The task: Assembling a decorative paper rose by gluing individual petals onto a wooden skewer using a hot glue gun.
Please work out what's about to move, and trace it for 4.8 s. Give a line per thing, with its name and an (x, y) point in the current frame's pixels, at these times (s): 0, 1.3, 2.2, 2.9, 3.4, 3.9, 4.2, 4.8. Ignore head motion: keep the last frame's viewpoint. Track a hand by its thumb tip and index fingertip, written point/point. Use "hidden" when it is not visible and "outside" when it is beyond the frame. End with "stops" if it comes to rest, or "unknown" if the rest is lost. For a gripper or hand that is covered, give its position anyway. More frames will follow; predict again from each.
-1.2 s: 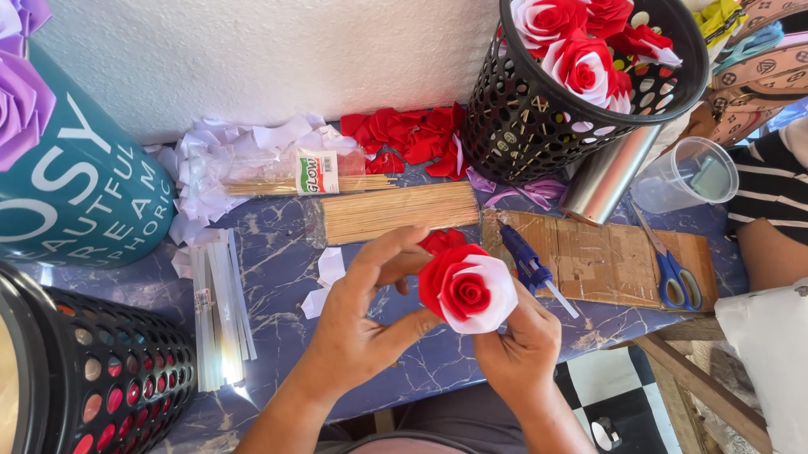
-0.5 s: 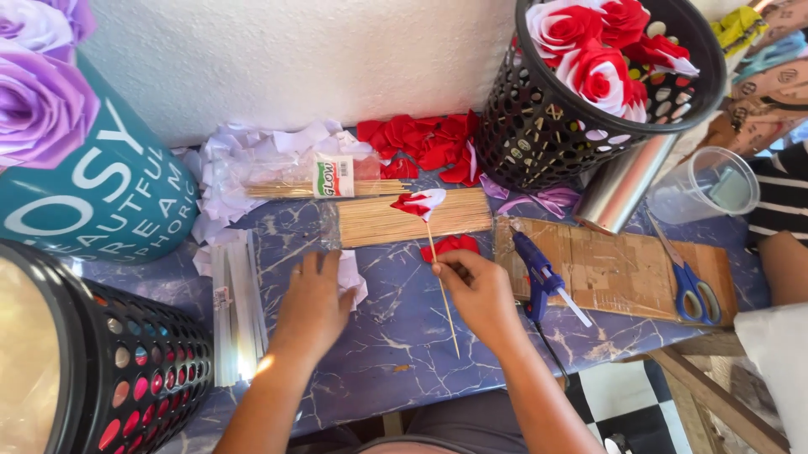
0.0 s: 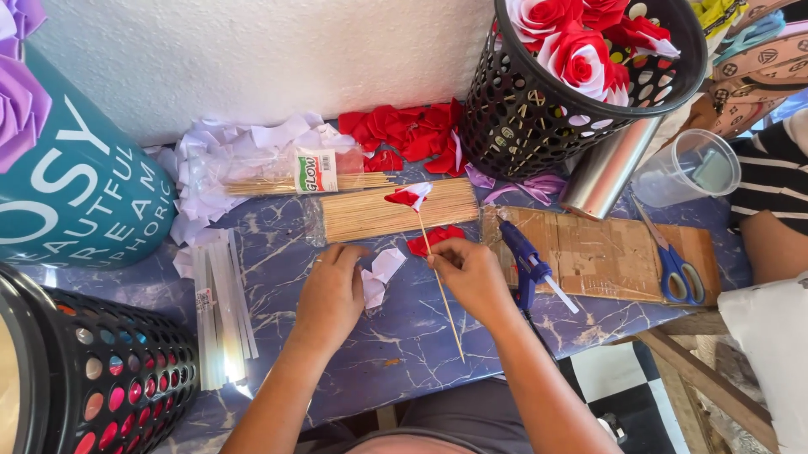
red and white rose on wooden skewer: (412, 199) (406, 189) (406, 189) (406, 189) (436, 140) (449, 221) (439, 232) (429, 239)
blue hot glue gun: (525, 260) (489, 276) (528, 255) (513, 258) stops
white folded petal: (388, 264) (410, 253) (410, 250) (384, 253) (360, 236) (399, 239) (403, 249) (399, 250)
left hand: (358, 270)/(367, 255) (402, 257)/(397, 238) (401, 252)/(395, 246) (373, 248)/(369, 243) (348, 228)/(346, 227) (392, 222)/(391, 227) (401, 227)/(401, 232) (394, 231)/(389, 223)
right hand: (436, 260)/(432, 252) (470, 287)/(488, 308) (495, 269)/(508, 289) (437, 226)/(437, 222) (430, 171)/(426, 171) (456, 234)/(451, 215) (446, 241)/(443, 220) (441, 255)/(441, 246)

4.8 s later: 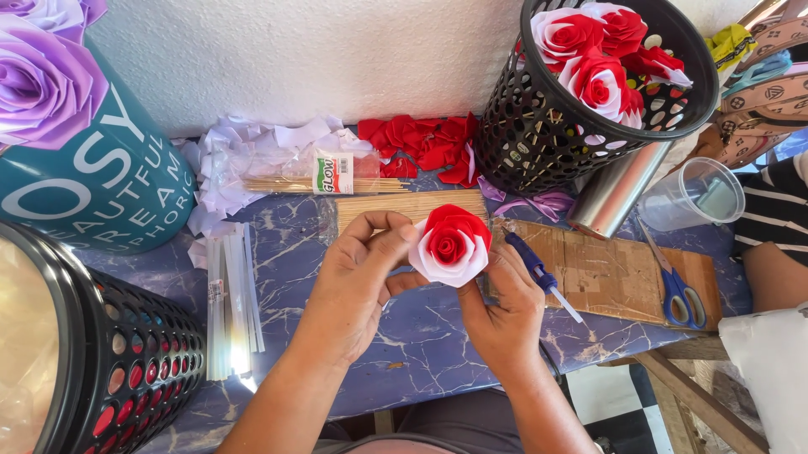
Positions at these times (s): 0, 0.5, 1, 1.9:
red and white rose on wooden skewer: (449, 246) (448, 237) (440, 249) (414, 192)
left hand: (418, 235)/(413, 228) (439, 271)/(414, 219) (417, 239)/(411, 210) (359, 291)/(375, 270)
right hand: (459, 262)/(460, 253) (455, 266)/(453, 271) (443, 281)/(441, 282) (429, 228)/(427, 222)

